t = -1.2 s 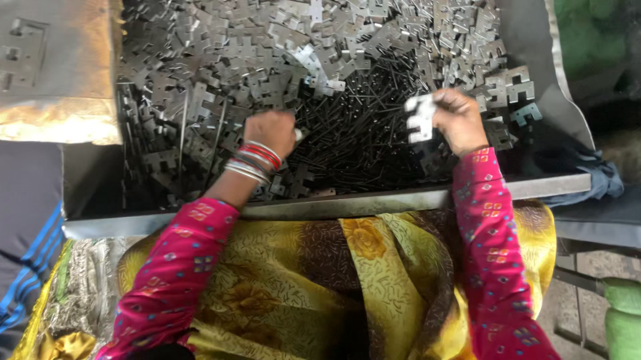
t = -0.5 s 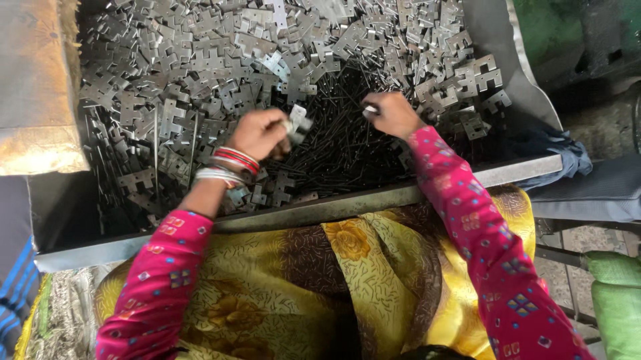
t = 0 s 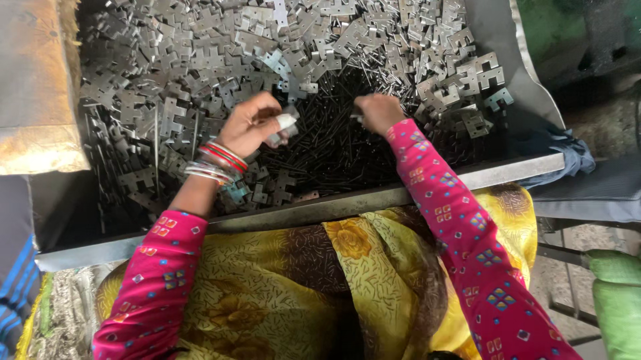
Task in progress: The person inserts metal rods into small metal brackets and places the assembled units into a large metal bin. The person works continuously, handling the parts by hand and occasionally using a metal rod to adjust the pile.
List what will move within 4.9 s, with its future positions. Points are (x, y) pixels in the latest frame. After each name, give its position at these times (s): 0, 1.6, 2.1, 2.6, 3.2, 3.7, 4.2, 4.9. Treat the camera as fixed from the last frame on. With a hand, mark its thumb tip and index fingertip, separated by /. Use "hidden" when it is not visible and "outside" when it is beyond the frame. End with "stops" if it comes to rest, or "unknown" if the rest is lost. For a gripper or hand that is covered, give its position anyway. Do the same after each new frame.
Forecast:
notched metal hinge plate: hidden hidden (360, 133) (424, 80) (372, 127) (412, 108) (316, 141) hidden
notched metal hinge plate: hidden hidden hidden (302, 162) (293, 139) (288, 101) (309, 147) hidden
right hand: (365, 117)/(360, 108) (402, 164)/(410, 152) (375, 129)/(379, 119) (437, 105)/(437, 95) (366, 132)/(369, 124) (413, 90)/(412, 82) (322, 125)/(310, 122) (345, 135)/(351, 122)

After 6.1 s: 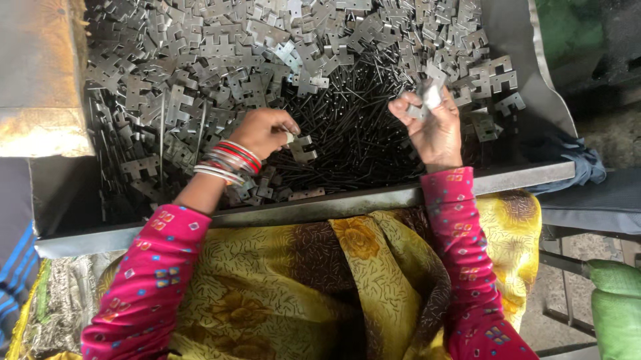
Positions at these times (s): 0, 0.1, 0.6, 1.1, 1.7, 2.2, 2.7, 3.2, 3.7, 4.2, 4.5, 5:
notched metal hinge plate: (427, 94) (431, 104) (409, 104) (380, 126) hidden hidden hidden hidden hidden hidden hidden hidden
notched metal hinge plate: (301, 148) (300, 147) (306, 116) (313, 121) hidden hidden hidden hidden hidden hidden hidden hidden
notched metal hinge plate: hidden hidden hidden hidden hidden hidden (429, 77) (402, 117) (441, 109) (374, 122) (346, 132) hidden
notched metal hinge plate: hidden hidden hidden hidden hidden hidden hidden (272, 106) (282, 93) (323, 120) (334, 130) (296, 94)
left hand: (290, 136)/(295, 132) (290, 133)/(293, 130) (291, 109)/(291, 95) (307, 124)/(311, 112) (116, 61)/(110, 31) (107, 54)/(102, 50) (247, 127)/(243, 113) (263, 110)/(264, 101) (276, 87)/(282, 84) (316, 127)/(323, 114) (333, 147)/(326, 123) (280, 112)/(290, 95)
right hand: (432, 97)/(427, 82) (438, 92)/(432, 82) (399, 111)/(400, 106) (369, 119)/(362, 120) (401, 125)/(414, 111) (409, 141)/(413, 139) (444, 92)/(448, 80) (389, 130)/(393, 123) (445, 90)/(440, 96) (382, 97)/(365, 104) (354, 117)/(340, 118) (421, 138)/(428, 130)

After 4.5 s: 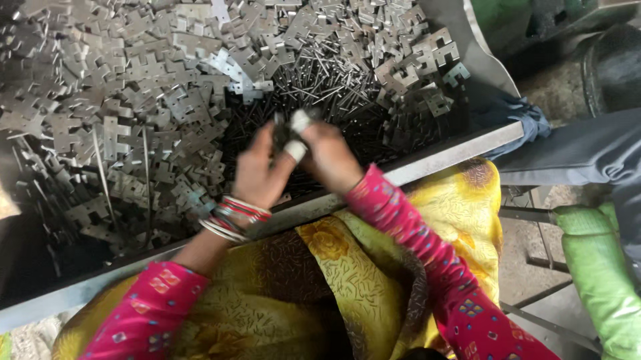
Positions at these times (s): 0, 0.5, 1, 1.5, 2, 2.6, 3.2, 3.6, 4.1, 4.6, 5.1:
notched metal hinge plate: (282, 135) (233, 106) hidden hidden hidden hidden hidden hidden hidden hidden hidden
notched metal hinge plate: hidden hidden hidden hidden (418, 98) (384, 98) (349, 98) (303, 130) hidden hidden hidden
notched metal hinge plate: hidden hidden hidden hidden hidden hidden (208, 100) (285, 126) (87, 32) hidden hidden
left hand: (285, 152)/(274, 129) (220, 127)/(227, 108) (93, 89)/(80, 71) outside (201, 125)/(201, 128) (225, 128)/(218, 124) (191, 91)/(209, 91) (290, 139)/(287, 121) (81, 85)/(75, 56) outside (208, 141)/(205, 135)
right hand: (299, 119)/(287, 121) (377, 125)/(381, 116) (357, 116)/(362, 105) (353, 119)/(353, 109) (433, 68)/(424, 72) (316, 150)/(309, 139) (340, 92)/(333, 89) (303, 112)/(294, 116) (373, 91)/(381, 91) (382, 112)/(386, 97) (379, 73)/(370, 65)

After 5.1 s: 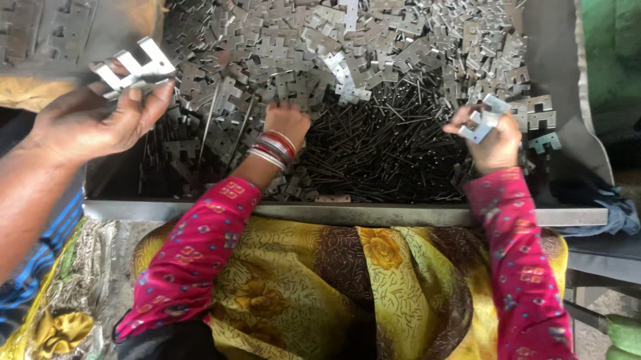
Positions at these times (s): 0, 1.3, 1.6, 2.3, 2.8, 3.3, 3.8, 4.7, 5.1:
notched metal hinge plate: (483, 120) hidden (112, 6) (390, 98) (344, 120) hidden hidden hidden hidden
notched metal hinge plate: hidden hidden hidden (279, 75) (330, 120) (321, 110) hidden hidden hidden
notched metal hinge plate: hidden hidden hidden hidden hidden hidden (490, 111) (513, 120) (420, 120)
left hand: (300, 128)/(300, 122) (312, 95)/(312, 86) (313, 96)/(311, 86) (268, 47)/(275, 49) (325, 121)/(325, 110) (313, 105)/(321, 98) (200, 56)/(198, 37) (298, 134)/(300, 132) (297, 136)/(300, 132)

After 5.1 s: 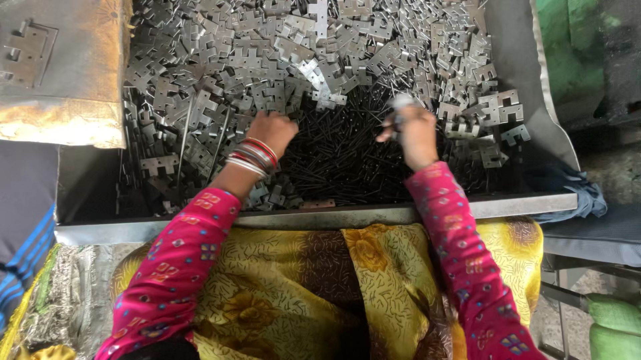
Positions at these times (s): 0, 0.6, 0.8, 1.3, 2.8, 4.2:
U-shaped metal tongs: (200, 143) (200, 143) (200, 143) (200, 143) (209, 134) (348, 137)
notched metal hinge plate: (401, 115) (364, 105) (412, 110) (374, 132) hidden hidden
notched metal hinge plate: hidden (285, 97) (261, 78) (337, 120) hidden hidden
left hand: (284, 140)/(286, 136) (289, 108)/(287, 91) (273, 89)/(267, 64) (340, 132)/(339, 118) (226, 154)/(187, 106) (353, 163)/(348, 129)
right hand: (404, 103)/(393, 99) (350, 108)/(354, 104) (419, 94)/(410, 91) (378, 118)/(365, 119) (317, 178)/(322, 162) (352, 153)/(347, 148)

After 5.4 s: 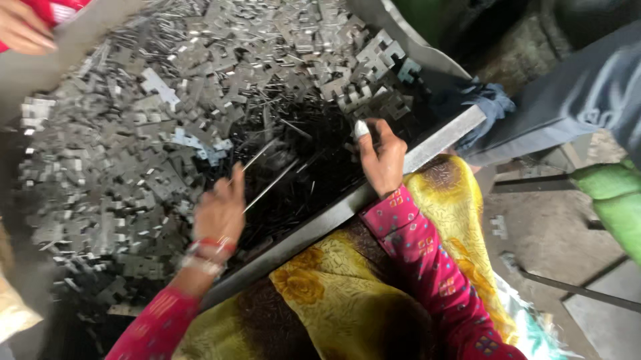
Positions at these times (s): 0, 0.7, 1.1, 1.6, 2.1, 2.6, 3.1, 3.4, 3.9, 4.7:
U-shaped metal tongs: (245, 187) (305, 181) (229, 219) (172, 208) (173, 240) (197, 191) (225, 238) (182, 238) (242, 154) outside
left hand: (226, 197)/(235, 167) (284, 179)/(302, 156) (206, 229)/(228, 196) (146, 229)/(160, 194) (144, 231)/(181, 213) (177, 208)/(188, 165) (208, 251)/(222, 213) (151, 246)/(179, 214) (246, 177)/(227, 144) (349, 95)/(339, 77)
right hand: (361, 129)/(365, 122) (350, 132)/(354, 127) (348, 135)/(351, 129) (340, 137)/(345, 127) (339, 141)/(344, 130) (337, 142)/(342, 131) (339, 142)/(342, 133) (332, 141)/(340, 134) (346, 135)/(348, 130) (392, 139)/(387, 129)

